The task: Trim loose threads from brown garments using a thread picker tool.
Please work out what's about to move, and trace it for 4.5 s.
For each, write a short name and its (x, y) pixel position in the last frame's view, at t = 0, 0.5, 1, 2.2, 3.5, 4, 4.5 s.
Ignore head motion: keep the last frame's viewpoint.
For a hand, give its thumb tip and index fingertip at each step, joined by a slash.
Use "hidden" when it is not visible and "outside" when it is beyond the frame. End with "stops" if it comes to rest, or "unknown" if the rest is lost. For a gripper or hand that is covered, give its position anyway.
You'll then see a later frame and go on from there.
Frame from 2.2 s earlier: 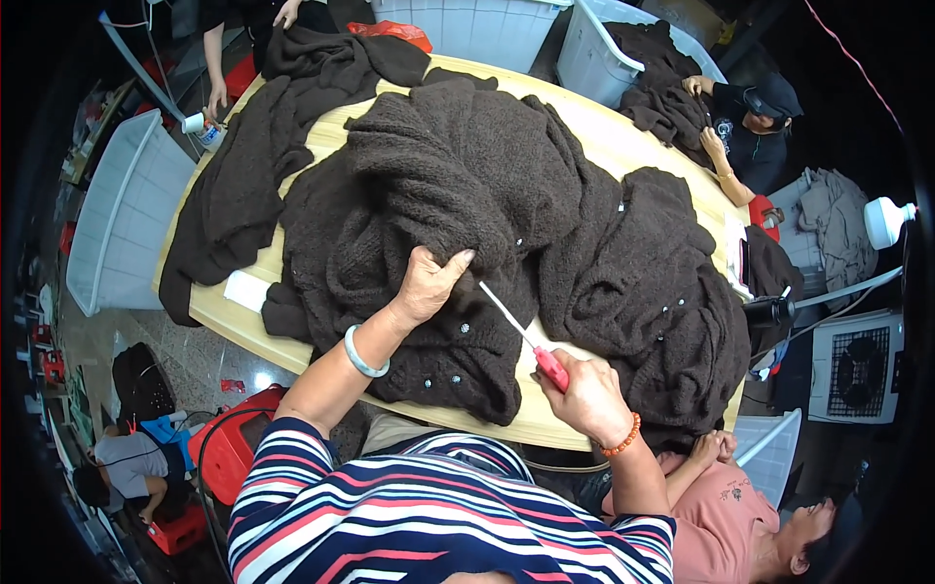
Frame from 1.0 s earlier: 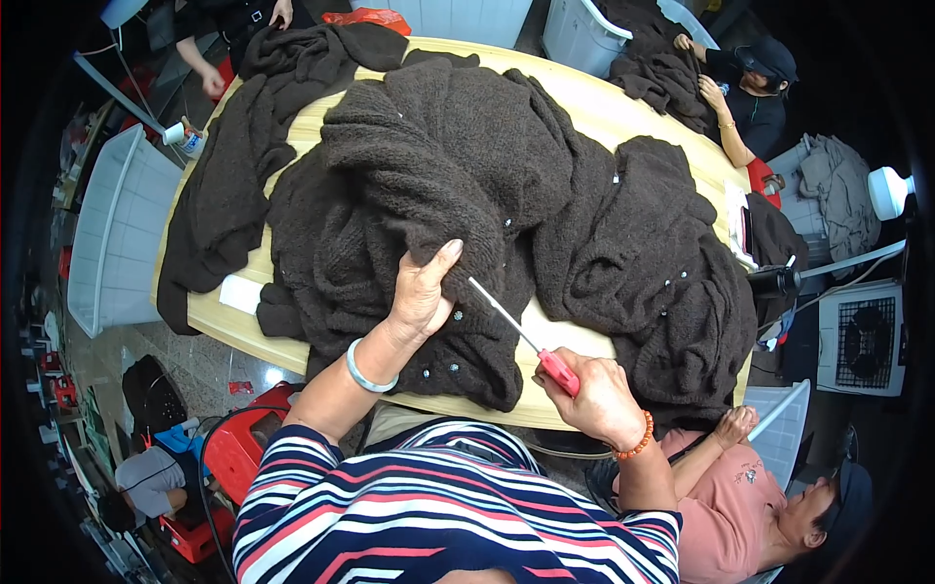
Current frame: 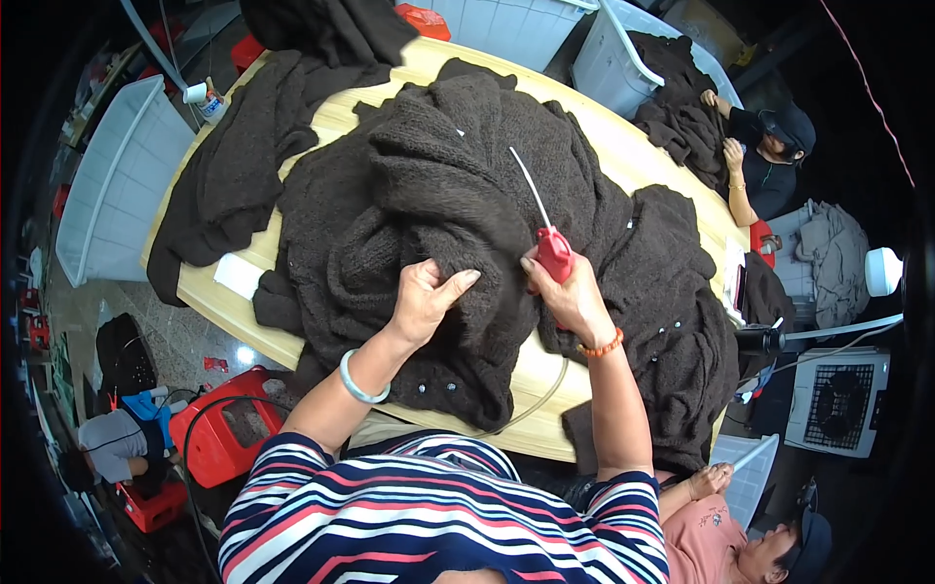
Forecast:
red-handled thread picker tool: (552, 245) (526, 379) (487, 374) (548, 398) (509, 351) (488, 350) (554, 368)
brown knit cardigan: (460, 204) (459, 201) (463, 201) (493, 169) (87, 184) (131, 169) hidden
brown buttoned knit cardigan: hidden hidden hidden hidden (444, 207) (444, 207) (472, 192)
left hand: (468, 272)/(473, 270) (458, 281)/(459, 280) (444, 285)/(444, 284) (493, 252)/(485, 243) unknown
right hand: (527, 264)/(533, 260) (526, 393)/(535, 380) (499, 393)/(509, 378) (542, 405)/(552, 401) (502, 373)/(505, 347) (480, 360)/(488, 343) (537, 371)/(545, 361)

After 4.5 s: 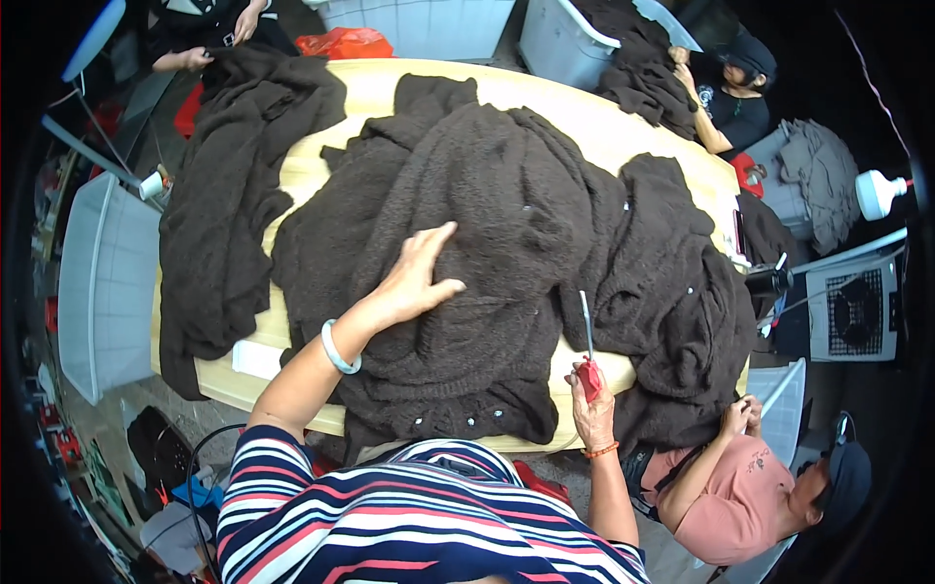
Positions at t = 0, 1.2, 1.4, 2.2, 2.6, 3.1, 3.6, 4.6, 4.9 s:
red-handled thread picker tool: (590, 371) (565, 387) (552, 395) (540, 385) (549, 385) (562, 371) (588, 357) (598, 397) (582, 307)
brown buttoned knit cardigan: (475, 226) (468, 251) (467, 247) (460, 242) (470, 238) (471, 237) (479, 232) (453, 256) (451, 268)
left hand: (456, 285)/(456, 230) (456, 362)/(456, 340) (446, 328)/(440, 304) (459, 309)/(459, 299) (480, 302)/(474, 275) (485, 289)/(474, 276) (508, 266)/(515, 261) (517, 340)/(521, 316) (367, 329)/(342, 316)
right hand: (576, 378)/(580, 366) (565, 405)/(570, 391) (555, 413)/(563, 400) (544, 406)/(551, 394) (554, 401)/(561, 393) (563, 391)/(573, 383) (586, 374)/(599, 369) (594, 415)/(604, 405) (572, 331)/(576, 315)

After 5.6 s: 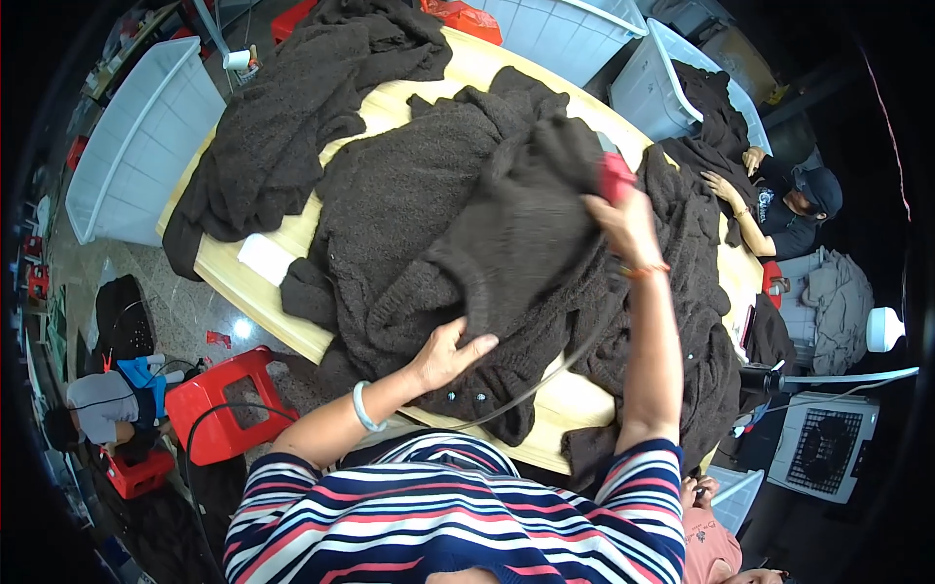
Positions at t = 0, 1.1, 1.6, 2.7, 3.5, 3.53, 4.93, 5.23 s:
red-handled thread picker tool: (615, 174) (579, 422) (569, 404) (569, 375) (593, 343) (587, 346) (580, 422) (582, 425)
brown buttoned knit cardigan: (519, 226) (565, 255) (569, 254) (573, 257) (581, 249) (581, 250) (578, 265) (594, 263)
left hand: (495, 344)/(489, 334) (540, 321)/(540, 314) (536, 316)/(536, 314) (530, 280)/(534, 274) (540, 248)/(548, 242) (539, 250)/(547, 243) (505, 394)/(551, 352) (514, 339)/(533, 327)
right hand: (591, 203)/(602, 202) (567, 435)/(576, 432) (568, 419)/(578, 415) (569, 391)/(580, 386) (584, 364)/(594, 364) (583, 365)/(593, 365) (573, 432)/(583, 433) (575, 437)/(583, 434)

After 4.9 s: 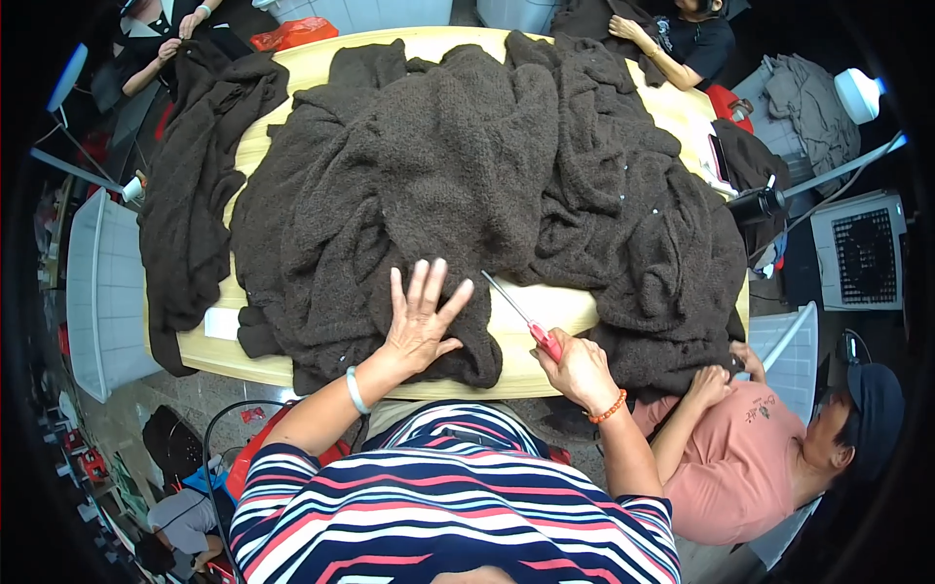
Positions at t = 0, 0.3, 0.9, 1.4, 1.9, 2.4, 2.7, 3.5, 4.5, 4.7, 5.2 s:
red-handled thread picker tool: (541, 337) (546, 340) hidden hidden (690, 312) (590, 194) (592, 183) (321, 213) (644, 212) (672, 186) (217, 375)
brown buttoned knit cardigan: (453, 182) (468, 172) (495, 316) (743, 276) (672, 265) stops
brown buttoned knit cardigan: (599, 139) (599, 139) (599, 139) (599, 139) (599, 139) (583, 151) (572, 141) (364, 145) (401, 180) (410, 168) (410, 168)
left hand: (456, 341)/(464, 280) (436, 284)/(447, 264) (423, 513)/(443, 508) (672, 398)/(706, 388) (550, 176)/(507, 129) (553, 132)/(517, 112) (545, 129)/(536, 130) (196, 225)/(195, 210) (327, 278)/(308, 245) (299, 273)/(256, 218) unknown
right hand: (537, 351)/(552, 348) (542, 355)/(554, 349) (488, 349)/(483, 319) (737, 354)/(731, 345) (677, 312)/(678, 299) (580, 190)/(594, 186) (573, 176)/(573, 181) (318, 236)/(331, 244) (626, 213)/(628, 227) (650, 179)/(649, 190) (260, 411)/(252, 373)

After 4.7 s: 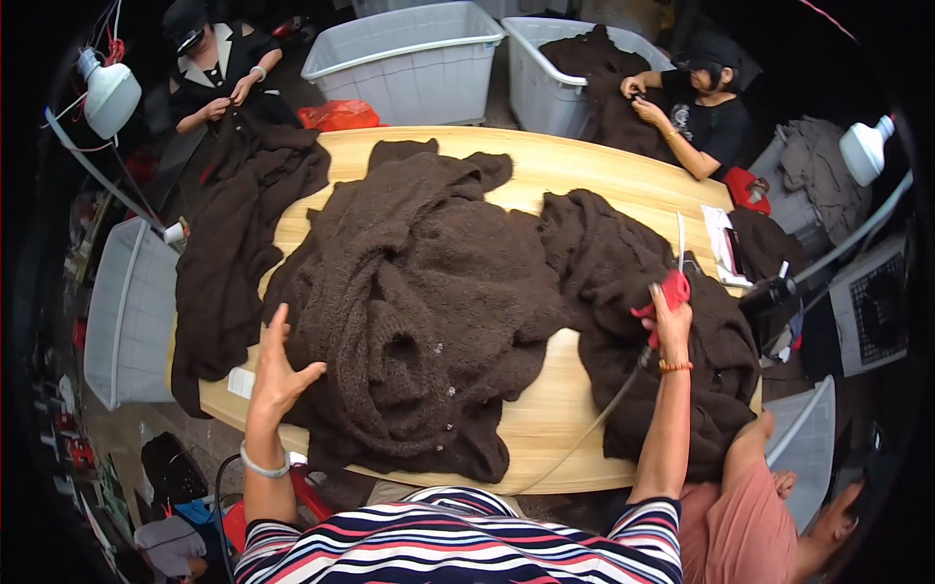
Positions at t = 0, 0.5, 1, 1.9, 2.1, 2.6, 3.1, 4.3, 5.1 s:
red-handled thread picker tool: (673, 289) (244, 450) (377, 340) (488, 411) (481, 398) (480, 365) (478, 372) (522, 326) (563, 327)
brown buttoned knit cardigan: (416, 299) (416, 299) (416, 299) (421, 287) (418, 290) (421, 284) (421, 285) (432, 293) (446, 283)
right hand: (652, 284)/(651, 295) (278, 484)/(274, 454) (373, 369)/(378, 344) (481, 435)/(502, 429) (475, 420)/(499, 415) (485, 393)/(508, 386) (477, 404)/(499, 392) (522, 354)/(537, 346) (563, 346)/(575, 344)

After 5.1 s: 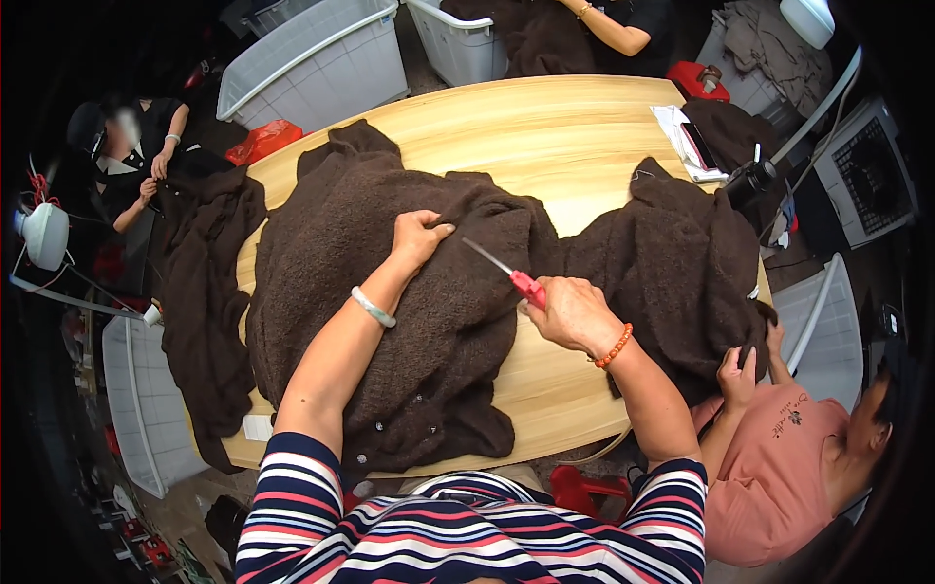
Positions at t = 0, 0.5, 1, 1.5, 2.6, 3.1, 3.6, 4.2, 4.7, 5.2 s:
red-handled thread picker tool: (524, 285) (507, 296) (515, 343) (526, 363) (780, 115) outside (418, 285) (323, 289) (320, 336) (310, 346)
brown buttoned knit cardigan: (402, 270) (393, 272) (390, 282) (355, 326) (362, 342) (344, 281) (372, 316) (377, 305) (368, 305) (349, 317)
left hand: (458, 226)/(454, 225) (448, 237)/(442, 234) (444, 264)/(442, 256) (409, 347)/(392, 311) (211, 448)/(210, 414) (205, 255)/(209, 239) (278, 266)/(289, 271) (306, 253)/(305, 254) (287, 265)/(297, 266) (269, 289)/(274, 280)
right hand: (529, 305)/(544, 298) (514, 314)/(527, 302) (518, 364)/(531, 348) (517, 391)/(526, 368) (725, 120)/(716, 115) (435, 34)/(454, 41) (411, 310)/(423, 292) (328, 312)/(347, 295) (325, 358)/(341, 340) (315, 367)/(328, 347)

